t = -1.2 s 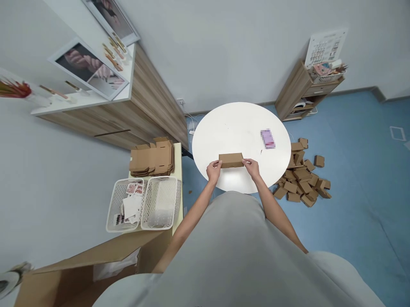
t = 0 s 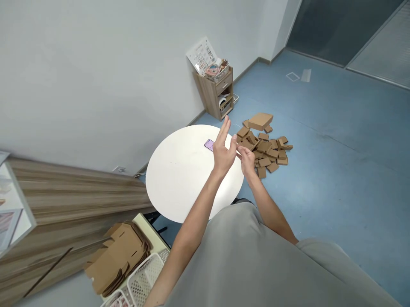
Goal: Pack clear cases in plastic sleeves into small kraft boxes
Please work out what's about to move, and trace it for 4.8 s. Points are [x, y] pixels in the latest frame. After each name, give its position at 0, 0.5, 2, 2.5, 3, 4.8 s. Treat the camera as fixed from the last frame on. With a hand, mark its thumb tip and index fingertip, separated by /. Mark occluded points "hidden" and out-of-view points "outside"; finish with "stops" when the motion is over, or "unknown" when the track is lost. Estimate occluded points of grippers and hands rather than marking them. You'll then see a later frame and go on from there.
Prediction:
clear hinged plastic case: hidden hidden [178, 301] [161, 281] [164, 240] [152, 218]
left hand: [235, 135]/[233, 118] [198, 190]/[197, 182] [167, 302]/[162, 301] [157, 281]/[158, 280] [161, 245]/[166, 232] [174, 229]/[161, 219]
right hand: [239, 145]/[236, 147] [199, 166]/[200, 170] [172, 305]/[177, 300] [161, 276]/[165, 271] [167, 247]/[166, 236] [161, 221]/[159, 223]

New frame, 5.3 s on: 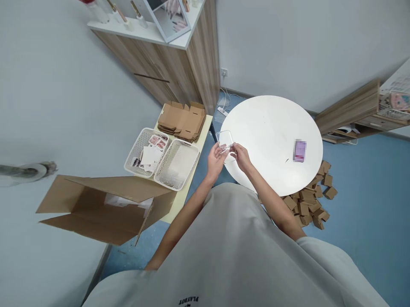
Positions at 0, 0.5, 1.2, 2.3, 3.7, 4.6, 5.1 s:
clear hinged plastic case: [225, 142] [215, 151] [244, 157] hidden [246, 154] stops
card of pink press-on nails: [161, 143] [161, 143] [161, 143] [161, 142] [247, 157] [248, 160] [243, 154]
left hand: [229, 150]/[222, 141] [220, 146]/[224, 151] [202, 164]/[205, 163] [174, 178]/[180, 174] [245, 157]/[247, 156] [247, 152]/[246, 148] [238, 156]/[237, 156]
right hand: [233, 141]/[232, 148] [211, 161]/[214, 157] [242, 152]/[248, 150] [160, 149]/[161, 138] [248, 163]/[245, 159] [251, 161]/[250, 164] [246, 156]/[248, 159]

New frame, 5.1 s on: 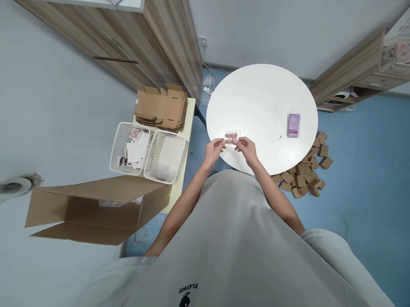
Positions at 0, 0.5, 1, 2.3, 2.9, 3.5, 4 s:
clear hinged plastic case: [233, 138] [233, 138] [233, 138] [238, 145] [236, 141] [232, 129] hidden
card of pink press-on nails: [231, 137] [237, 145] [233, 145] [238, 146] [235, 142] [232, 129] hidden
left hand: [226, 141]/[226, 140] [222, 147]/[221, 146] [226, 143]/[222, 140] [236, 145]/[233, 146] [236, 145]/[229, 141] [216, 132]/[206, 131] [190, 157]/[188, 157]
right hand: [233, 140]/[237, 142] [237, 146]/[241, 148] [239, 145]/[240, 145] [240, 144]/[242, 137] [239, 146]/[241, 141] [234, 132]/[238, 129] unknown

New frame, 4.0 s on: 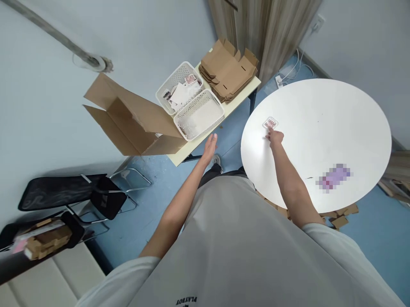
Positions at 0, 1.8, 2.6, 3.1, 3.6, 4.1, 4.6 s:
clear hinged plastic case: hidden [270, 124] [270, 124] [270, 124] [272, 123] [280, 140] [277, 150]
card of pink press-on nails: hidden [270, 124] [270, 124] [270, 124] [272, 123] [280, 140] [277, 151]
translucent white plastic sleeve: hidden [136, 129] [256, 139] [291, 150] [288, 149] [291, 148] [295, 150]
left hand: [215, 133]/[214, 131] [91, 153]/[119, 154] [234, 150]/[239, 141] [284, 141]/[281, 144] [275, 138]/[275, 129] [278, 145]/[284, 135] [273, 154]/[282, 150]

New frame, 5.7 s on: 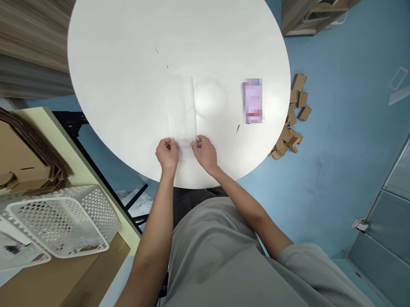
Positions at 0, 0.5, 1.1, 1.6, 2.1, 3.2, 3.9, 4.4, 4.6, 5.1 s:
clear hinged plastic case: [184, 142] [189, 149] [197, 146] hidden hidden hidden hidden hidden hidden hidden
translucent white plastic sleeve: [183, 115] [185, 121] [193, 122] [191, 121] [191, 119] [190, 132] [193, 129] [178, 128] [158, 135] [131, 145]
right hand: [193, 143]/[195, 138] [191, 140]/[191, 139] [207, 143]/[204, 130] [211, 153]/[192, 146] [200, 141]/[198, 137] [198, 147]/[197, 139] [192, 142]/[189, 130] [177, 132]/[183, 135] [156, 143]/[167, 145] [102, 148]/[112, 141]

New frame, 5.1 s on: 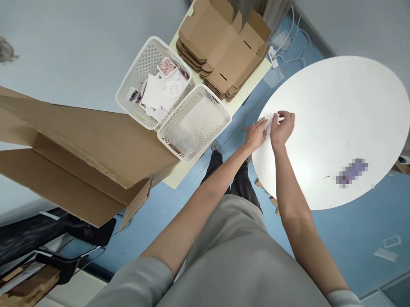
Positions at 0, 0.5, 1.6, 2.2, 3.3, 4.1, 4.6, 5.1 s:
unfolded kraft box blank: [224, 44] [226, 38] [323, 149] [295, 158] [297, 155] [294, 158] [294, 157] [290, 160]
left hand: [264, 130]/[271, 121] [244, 128]/[249, 120] [294, 149]/[294, 146] [267, 172]/[277, 159] [284, 158]/[280, 154] [276, 159]/[279, 157] [275, 165]/[277, 151] [272, 160]/[279, 155]
right hand: [276, 113]/[274, 113] [222, 86]/[225, 89] [311, 174]/[307, 170] [303, 162]/[310, 158] [282, 171]/[300, 160] [287, 176]/[298, 164] [299, 182]/[296, 179] [299, 183]/[295, 180]

